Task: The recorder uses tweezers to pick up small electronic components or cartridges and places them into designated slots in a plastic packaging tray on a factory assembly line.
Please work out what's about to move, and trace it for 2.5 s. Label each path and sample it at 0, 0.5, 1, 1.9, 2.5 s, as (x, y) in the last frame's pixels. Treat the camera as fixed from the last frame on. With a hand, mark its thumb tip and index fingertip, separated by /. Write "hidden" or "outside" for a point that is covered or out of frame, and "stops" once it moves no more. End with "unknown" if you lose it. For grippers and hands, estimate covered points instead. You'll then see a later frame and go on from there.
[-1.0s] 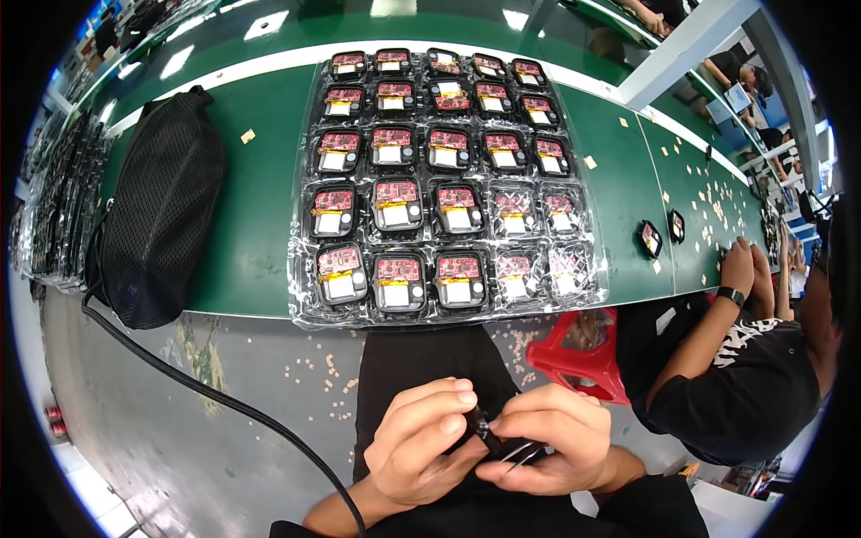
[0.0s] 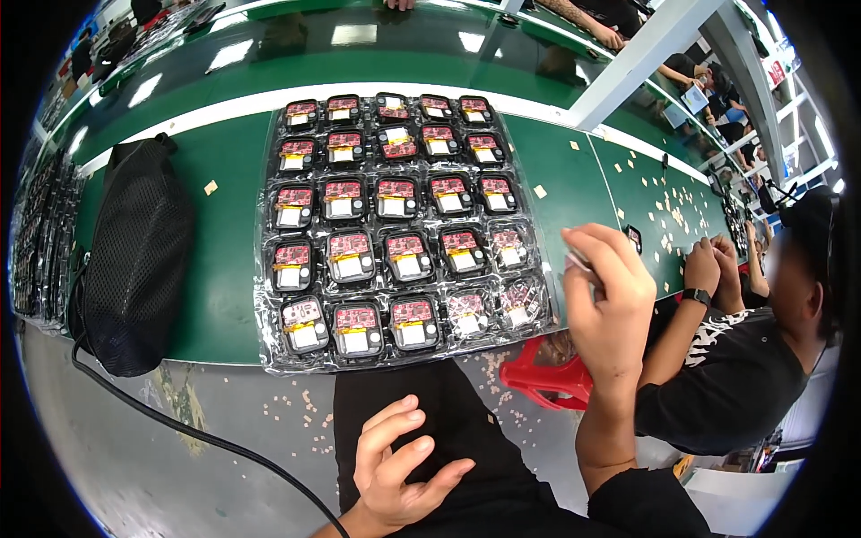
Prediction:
black watch module with red circuit board: (600, 278) (601, 282) (455, 457) (431, 429) (433, 428)
metal tweezers: (579, 261) (545, 373) (493, 483) (461, 414) (463, 409)
left hand: (478, 462)/(434, 438) (482, 468)/(449, 435) (427, 460)/(473, 423) (445, 459)/(413, 398) (446, 456)/(414, 401)
right hand: (574, 267)/(574, 239) (588, 312)/(613, 277) (479, 452)/(470, 433) (467, 419)/(475, 405) (469, 412)/(476, 401)

